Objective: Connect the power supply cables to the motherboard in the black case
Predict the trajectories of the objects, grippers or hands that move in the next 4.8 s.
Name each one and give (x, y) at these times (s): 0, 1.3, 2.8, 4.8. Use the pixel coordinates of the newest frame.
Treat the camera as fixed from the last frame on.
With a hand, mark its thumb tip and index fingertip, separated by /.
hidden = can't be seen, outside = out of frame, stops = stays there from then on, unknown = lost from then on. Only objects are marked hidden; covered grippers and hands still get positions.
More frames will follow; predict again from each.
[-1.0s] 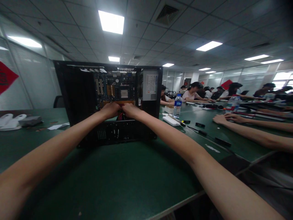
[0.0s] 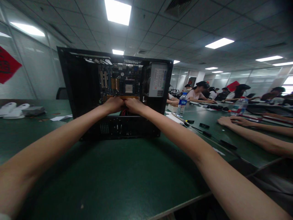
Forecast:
left hand: (124, 108)/(124, 107) (124, 106)/(124, 107) (124, 106)/(125, 108) (128, 117)/(125, 117)
right hand: (129, 107)/(126, 105) (128, 108)/(125, 104) (135, 106)/(133, 105) (125, 118)/(125, 119)

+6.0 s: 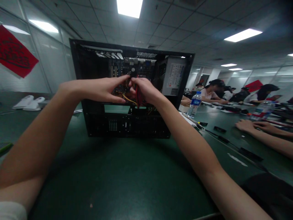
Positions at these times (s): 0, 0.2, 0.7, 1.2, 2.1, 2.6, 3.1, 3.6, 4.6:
multicolored power supply cable bundle: (136, 97) (146, 83) (154, 95) (147, 97) (145, 102) (144, 105) (140, 102) (140, 105) (139, 104)
left hand: (125, 101)/(131, 78) (130, 95)/(135, 63) (141, 90)/(138, 87) (137, 85)/(143, 67) (133, 93)/(144, 79) (133, 96)/(141, 85) (129, 92)/(138, 81) (130, 92)/(135, 85) (133, 99)/(138, 97)
right hand: (129, 77)/(126, 86) (138, 56)/(133, 70) (139, 81)/(147, 88) (141, 84)/(139, 85) (135, 91)/(134, 90) (134, 93)/(131, 89) (138, 85)/(129, 77) (134, 94)/(130, 96) (144, 99)/(142, 100)

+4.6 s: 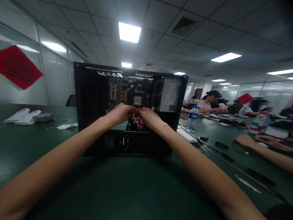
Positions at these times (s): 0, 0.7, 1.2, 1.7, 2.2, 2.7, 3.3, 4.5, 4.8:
multicolored power supply cable bundle: (138, 120) (135, 124) (135, 123) (135, 123) (135, 123) (135, 123) (134, 123) (132, 123) (131, 123)
left hand: (132, 114)/(137, 113) (130, 120)/(133, 121) (131, 119)/(133, 120) (131, 119)/(134, 120) (130, 119)/(132, 119) (130, 119)/(133, 120) (131, 119)/(132, 120) stops
right hand: (143, 114)/(141, 115) (143, 123)/(142, 121) (142, 125)/(141, 121) (141, 125)/(141, 121) (141, 125)/(141, 121) (141, 125)/(141, 121) (140, 124)/(140, 121) (135, 118)/(133, 117) (135, 119)/(133, 117)

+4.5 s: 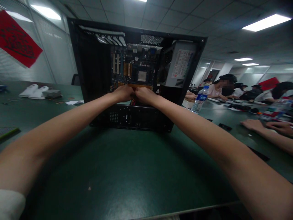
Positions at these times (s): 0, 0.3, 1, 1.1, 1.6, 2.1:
right hand: (137, 96)/(136, 95) (138, 96)/(135, 95) (139, 97)/(140, 96) (139, 97)/(139, 96) (140, 98)/(140, 95) (142, 99)/(141, 99)

